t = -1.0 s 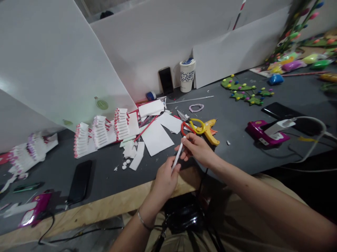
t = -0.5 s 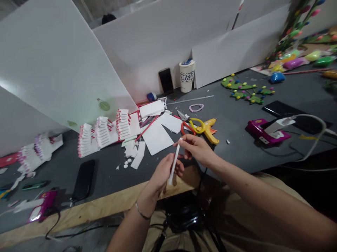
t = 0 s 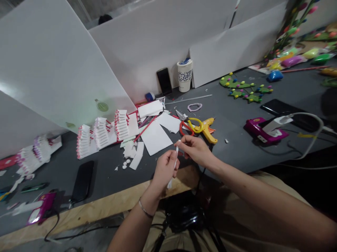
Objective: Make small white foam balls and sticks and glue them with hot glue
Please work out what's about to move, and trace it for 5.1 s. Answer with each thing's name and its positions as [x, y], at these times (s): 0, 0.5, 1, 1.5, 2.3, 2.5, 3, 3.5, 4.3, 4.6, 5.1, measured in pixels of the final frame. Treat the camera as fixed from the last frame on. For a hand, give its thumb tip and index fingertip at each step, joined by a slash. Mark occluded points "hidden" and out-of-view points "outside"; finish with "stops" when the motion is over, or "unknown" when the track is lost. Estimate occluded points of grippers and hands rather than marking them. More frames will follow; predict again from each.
white foam strip: [175, 162] [171, 169] [172, 166] [172, 169] [175, 156] [176, 154] [177, 154] [177, 151] [178, 148] [175, 152] [175, 152]
left hand: [178, 151]/[180, 160] [178, 152]/[179, 160] [177, 151]/[178, 158] [177, 153]/[179, 159] [174, 158]/[180, 166] [177, 158]/[176, 169] [176, 160]/[175, 172] [174, 162]/[172, 174] [171, 161]/[170, 159] [170, 164]/[168, 161] [165, 164]/[166, 157]
right hand: [175, 144]/[181, 148] [174, 144]/[178, 149] [171, 149]/[176, 154] [175, 144]/[174, 149] [174, 146]/[181, 150] [174, 146]/[181, 150] [175, 145]/[182, 149] [176, 141]/[183, 145] [179, 135]/[184, 139] stops

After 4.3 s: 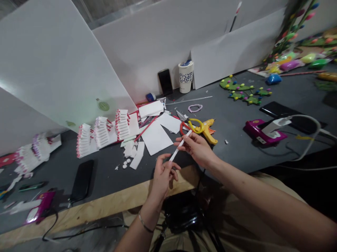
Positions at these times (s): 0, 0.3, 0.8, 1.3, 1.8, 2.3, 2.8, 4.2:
left hand: [172, 161]/[171, 158] [171, 163]/[169, 160] [166, 163]/[167, 157] [164, 163]/[166, 157] [164, 159]/[162, 157] [174, 167]/[173, 165] [176, 175]/[182, 174] [174, 171]/[178, 172]
right hand: [180, 135]/[185, 139] [179, 136]/[185, 142] [179, 137]/[185, 142] [180, 137]/[186, 142] [180, 137]/[184, 142] [180, 137]/[185, 141] [178, 141]/[184, 145] [177, 140]/[175, 147]

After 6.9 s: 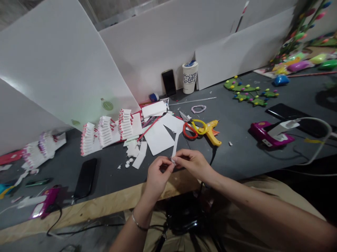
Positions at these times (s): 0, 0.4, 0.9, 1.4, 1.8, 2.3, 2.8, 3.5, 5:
white foam strip: [175, 148] [175, 148] [175, 149] [174, 149] [175, 149] [174, 149] [175, 148] [187, 145] [170, 159]
left hand: [173, 164]/[172, 167] [172, 164]/[172, 165] [170, 165]/[174, 166] [171, 166]/[172, 167] [171, 167]/[174, 167] [169, 166]/[173, 166] [170, 166]/[172, 169] [173, 158]/[174, 156] [168, 161]/[169, 162]

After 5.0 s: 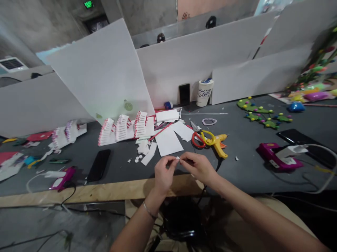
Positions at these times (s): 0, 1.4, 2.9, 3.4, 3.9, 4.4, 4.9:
white foam strip: [178, 159] [177, 147] [177, 147] [177, 147] [176, 148] [177, 149] [180, 150]
left hand: [176, 160]/[177, 162] [178, 146]/[178, 146] [177, 148]/[178, 146] [177, 148]/[178, 147] [176, 148]/[176, 148] [178, 150]/[176, 152] [179, 151]/[180, 147]
right hand: [181, 161]/[180, 164] [179, 147]/[179, 152] [180, 149]/[177, 149] [179, 148]/[178, 150] [178, 149]/[177, 150] [178, 152]/[178, 153] [178, 147]/[180, 153]

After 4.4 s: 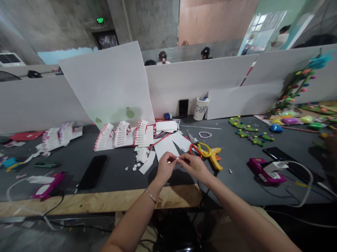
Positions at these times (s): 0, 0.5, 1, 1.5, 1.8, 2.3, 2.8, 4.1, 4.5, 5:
left hand: [178, 160]/[176, 161] [180, 160]/[181, 157] [180, 162]/[181, 161] [179, 163]/[183, 162] [179, 160]/[181, 156] [180, 160]/[180, 160] [181, 163]/[181, 163] [179, 162]/[183, 160] [179, 159]/[181, 156] [177, 158]/[180, 157]

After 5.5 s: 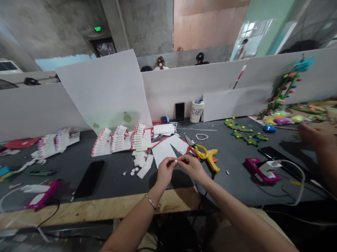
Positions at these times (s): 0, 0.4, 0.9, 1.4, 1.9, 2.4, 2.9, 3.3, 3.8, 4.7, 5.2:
left hand: [176, 162]/[177, 161] [177, 162]/[178, 160] [175, 161]/[175, 160] [180, 164]/[175, 163] [183, 170]/[176, 167] [180, 166]/[178, 164] stops

